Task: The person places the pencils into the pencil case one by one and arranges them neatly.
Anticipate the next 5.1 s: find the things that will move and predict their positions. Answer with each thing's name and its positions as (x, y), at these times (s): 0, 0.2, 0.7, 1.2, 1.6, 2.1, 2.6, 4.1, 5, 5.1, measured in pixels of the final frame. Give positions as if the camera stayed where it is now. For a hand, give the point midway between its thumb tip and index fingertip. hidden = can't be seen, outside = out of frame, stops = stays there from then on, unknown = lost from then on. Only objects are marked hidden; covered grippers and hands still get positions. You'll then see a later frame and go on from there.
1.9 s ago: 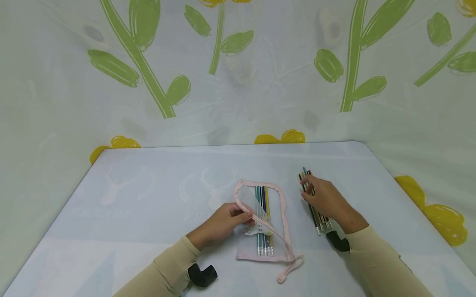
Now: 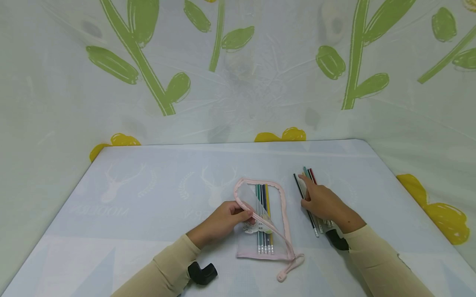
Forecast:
black pencil: (306, 205) (305, 203) (302, 196) (300, 196) (298, 195) (290, 191) (287, 195) (281, 202) (278, 210) (278, 210)
right hand: (300, 189) (300, 186) (301, 179) (298, 181) (296, 179) (290, 175) (287, 179) (280, 187) (276, 193) (276, 193)

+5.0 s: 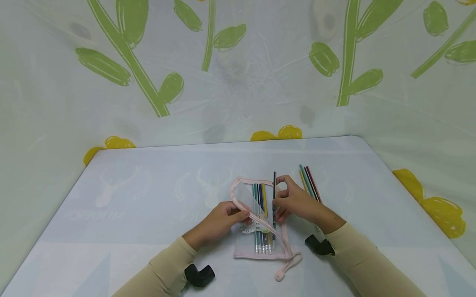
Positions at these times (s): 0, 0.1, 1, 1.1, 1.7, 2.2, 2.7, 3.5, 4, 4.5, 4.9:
black pencil: (274, 210) (274, 210) (272, 213) (272, 214) (270, 216) stops
right hand: (272, 192) (272, 192) (269, 195) (268, 196) (265, 199) (264, 199) (264, 199) (275, 197) (283, 192) (290, 190) (294, 189)

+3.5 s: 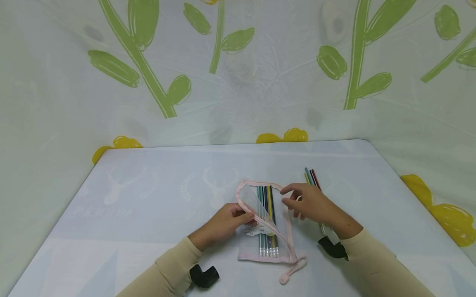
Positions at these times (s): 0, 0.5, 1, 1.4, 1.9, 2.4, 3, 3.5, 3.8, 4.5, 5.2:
right hand: (280, 199) (288, 195) (295, 193) (299, 192) (304, 192) (306, 192) (307, 191) (309, 191) (308, 191) (305, 190) (309, 183)

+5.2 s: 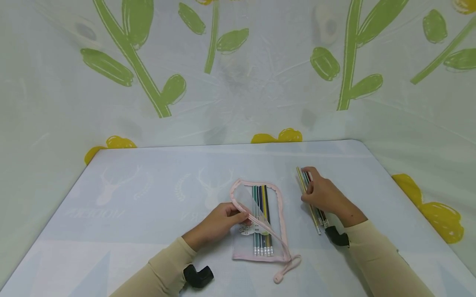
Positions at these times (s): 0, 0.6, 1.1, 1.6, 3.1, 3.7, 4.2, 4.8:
yellow pencil: (309, 200) (305, 197) (301, 194) (297, 193) (284, 197) (280, 201) (279, 203) (276, 206)
right hand: (304, 182) (303, 178) (300, 173) (297, 173) (286, 177) (282, 181) (280, 183) (277, 187)

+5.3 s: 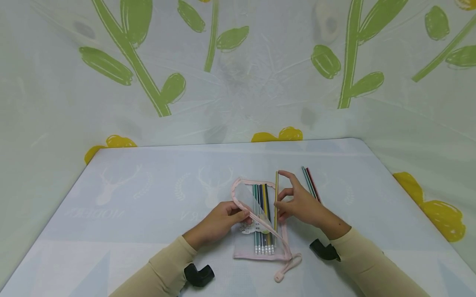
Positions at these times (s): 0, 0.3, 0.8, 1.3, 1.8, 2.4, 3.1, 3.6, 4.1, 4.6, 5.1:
yellow pencil: (276, 207) (276, 208) (274, 212) (274, 214) (272, 215) stops
right hand: (275, 188) (275, 188) (273, 191) (272, 192) (269, 195) (268, 198) (266, 200) (265, 200) (269, 200) (270, 202) (278, 193)

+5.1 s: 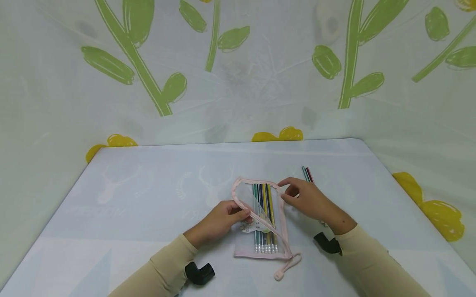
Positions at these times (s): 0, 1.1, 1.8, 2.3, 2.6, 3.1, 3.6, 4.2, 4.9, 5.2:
teal pencil: (313, 195) (313, 195) (313, 195) (313, 195) (312, 195) (311, 194) (309, 195) (309, 195) (302, 187) (300, 187)
right hand: (279, 193) (298, 185) (304, 185) (305, 187) (306, 187) (306, 186) (304, 186) (303, 185) (301, 176) (299, 176)

